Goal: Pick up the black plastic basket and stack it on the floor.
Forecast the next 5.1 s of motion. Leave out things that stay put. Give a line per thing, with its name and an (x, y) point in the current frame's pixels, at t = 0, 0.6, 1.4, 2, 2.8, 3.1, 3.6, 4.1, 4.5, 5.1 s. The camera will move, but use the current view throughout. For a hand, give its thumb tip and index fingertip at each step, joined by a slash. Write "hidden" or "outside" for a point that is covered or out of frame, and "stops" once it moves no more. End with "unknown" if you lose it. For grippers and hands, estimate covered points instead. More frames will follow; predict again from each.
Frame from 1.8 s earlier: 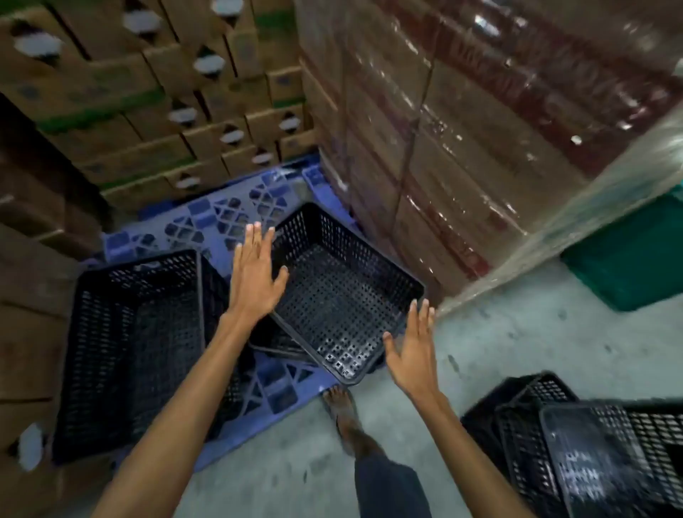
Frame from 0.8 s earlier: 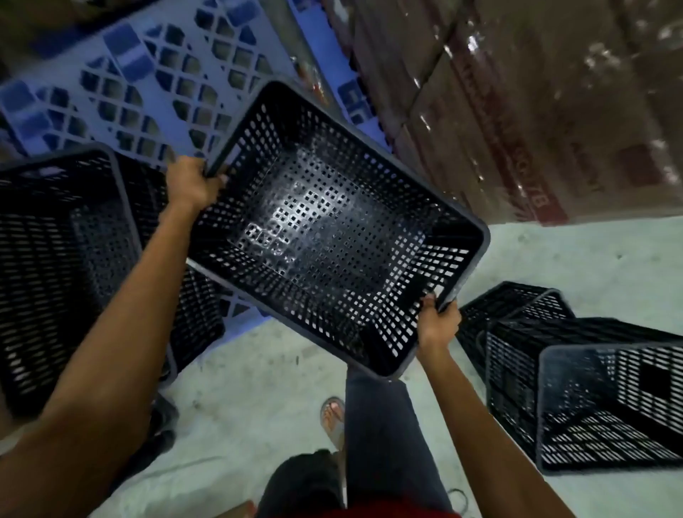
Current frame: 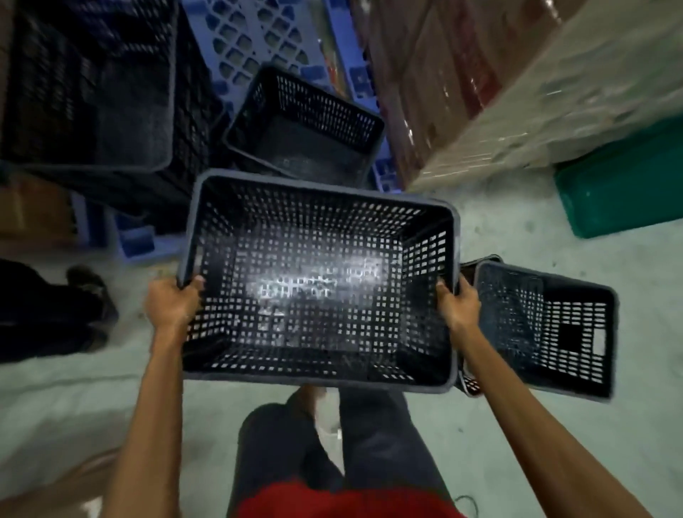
black perforated plastic basket: (320, 280) (316, 328) (321, 307) (323, 311) (323, 311) (323, 311) (323, 311) (323, 311) (323, 311) hidden
black perforated plastic basket: (304, 133) (304, 133) (304, 133) (304, 133) (304, 133) (301, 126) (305, 128) (316, 115) (333, 154) (350, 278)
left hand: (198, 276)/(191, 288) (246, 342)/(244, 352) (260, 328)/(257, 336) (334, 342)/(322, 330) (252, 113)/(249, 103) (253, 115)/(240, 94) (247, 112)/(237, 105) (249, 87)/(247, 84) (234, 137)/(231, 136) (229, 286)/(224, 294)
right hand: (441, 281)/(442, 276) (376, 300)/(380, 297) (373, 286)/(380, 281) (378, 337)/(384, 311) (341, 161)/(357, 154) (352, 159)/(372, 157) (367, 161)/(378, 162) (394, 143)/(404, 145) (438, 164)/(448, 168) (450, 245)/(451, 253)

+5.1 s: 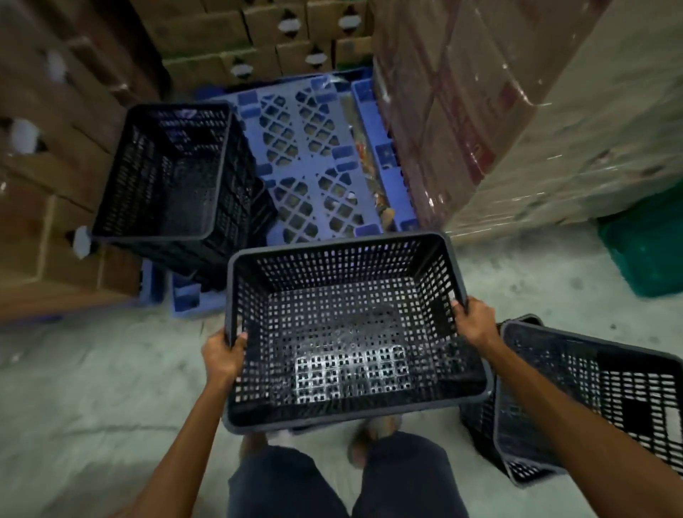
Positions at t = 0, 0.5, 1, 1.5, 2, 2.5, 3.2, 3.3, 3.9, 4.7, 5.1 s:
black perforated plastic basket: (352, 333) (360, 385) (357, 378) (353, 376) (351, 373) (349, 368) (346, 367) (346, 367) (350, 373) (364, 370) (364, 370)
left hand: (243, 338)/(238, 345) (257, 403)/(256, 413) (267, 392)/(265, 395) (267, 397)/(264, 393) (266, 396)/(263, 391) (267, 392)/(252, 375) (266, 390)/(255, 371) (267, 388)/(253, 370) (267, 391)/(261, 395) (278, 398)/(252, 379) (273, 401)/(255, 378)
right hand: (455, 303)/(458, 311) (436, 345)/(443, 362) (416, 345)/(425, 359) (414, 346)/(417, 345) (414, 346)/(413, 342) (407, 343)/(421, 320) (414, 344)/(406, 324) (414, 346)/(406, 324) (414, 345)/(421, 322) (407, 354)/(414, 328) (409, 356)/(412, 329)

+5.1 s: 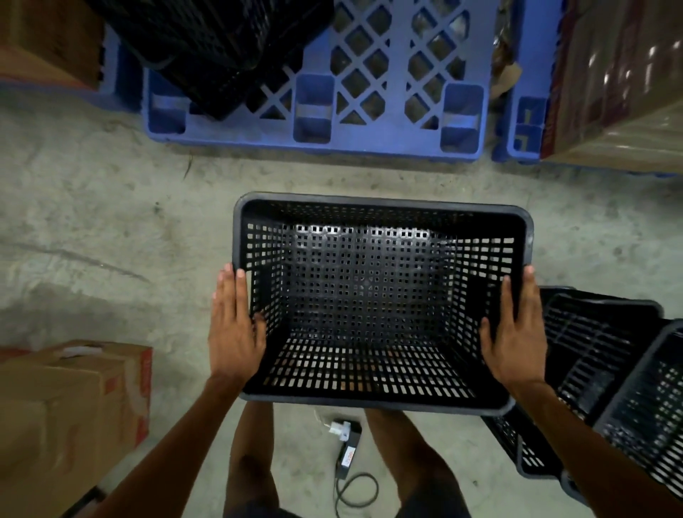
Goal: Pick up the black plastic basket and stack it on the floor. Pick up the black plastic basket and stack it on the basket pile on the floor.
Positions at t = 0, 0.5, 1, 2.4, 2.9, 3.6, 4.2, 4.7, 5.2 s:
black perforated plastic basket: (192, 27) (192, 27) (192, 27) outside outside (3, 141) (273, 359) (386, 404) (383, 338)
left hand: (258, 314)/(237, 274) (129, 337)/(118, 280) outside outside outside outside outside outside (112, 322)/(106, 336)
right hand: (488, 318)/(512, 280) (325, 332)/(383, 272) outside outside outside outside/(73, 28) outside outside outside

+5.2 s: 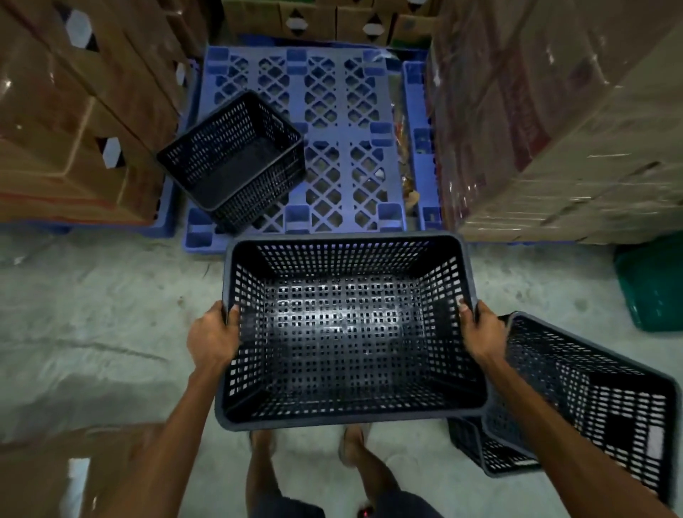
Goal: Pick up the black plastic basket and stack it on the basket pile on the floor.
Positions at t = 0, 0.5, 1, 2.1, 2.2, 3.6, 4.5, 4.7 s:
black perforated plastic basket: (350, 331) (351, 324) (351, 319) (364, 317) stops
left hand: (233, 306)/(225, 317) (236, 333)/(227, 326) (240, 338)/(225, 316) (249, 337)/(236, 298) (252, 343)/(237, 303) (45, 264)/(44, 235) (195, 180)/(181, 189) (195, 188)/(188, 195)
right hand: (464, 305)/(467, 318) (466, 313)/(471, 309) (461, 313)/(476, 293) (443, 317)/(460, 284) (440, 322)/(462, 286) (145, 225)/(162, 185) (260, 115)/(273, 102) (272, 118)/(283, 116)

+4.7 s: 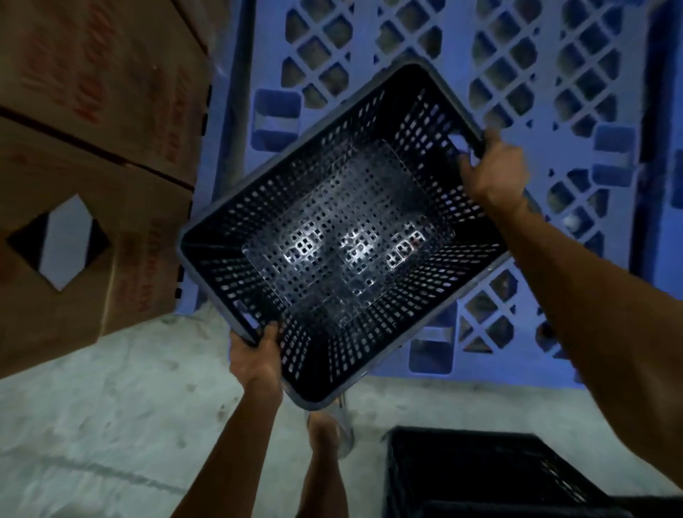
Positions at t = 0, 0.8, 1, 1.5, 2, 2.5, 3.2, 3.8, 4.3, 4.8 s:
black perforated plastic basket: (347, 233) hidden hidden hidden hidden hidden hidden outside outside outside

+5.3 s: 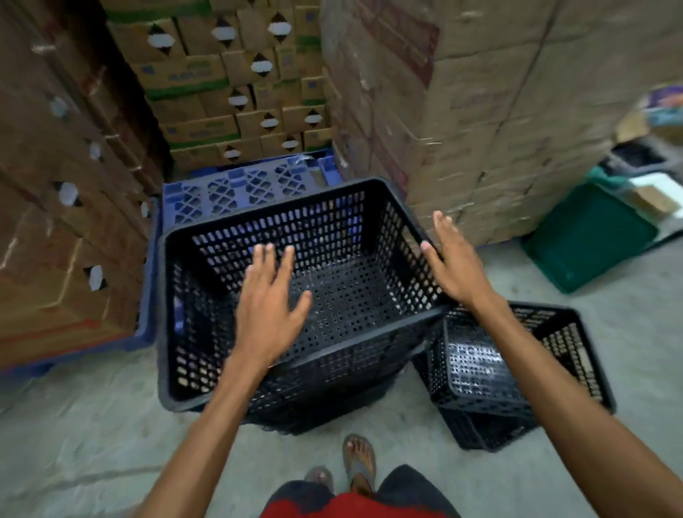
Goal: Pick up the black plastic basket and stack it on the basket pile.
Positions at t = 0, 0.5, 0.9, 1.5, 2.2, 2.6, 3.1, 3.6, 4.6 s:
black perforated plastic basket: (512, 361) (512, 361) (512, 361) (515, 348) (570, 327) outside outside (320, 12) (301, 232)
left hand: (307, 288)/(283, 244) (529, 413)/(543, 374) (509, 388)/(512, 367) (459, 351)/(438, 342) (481, 312)/(468, 319) (547, 172)/(526, 179) outside outside (56, 203)/(33, 232)
right hand: (424, 245)/(436, 216) (625, 433)/(656, 418) (631, 436)/(654, 425) (593, 362)/(611, 357) outside/(680, 366) outside outside outside (465, 128)/(479, 114)

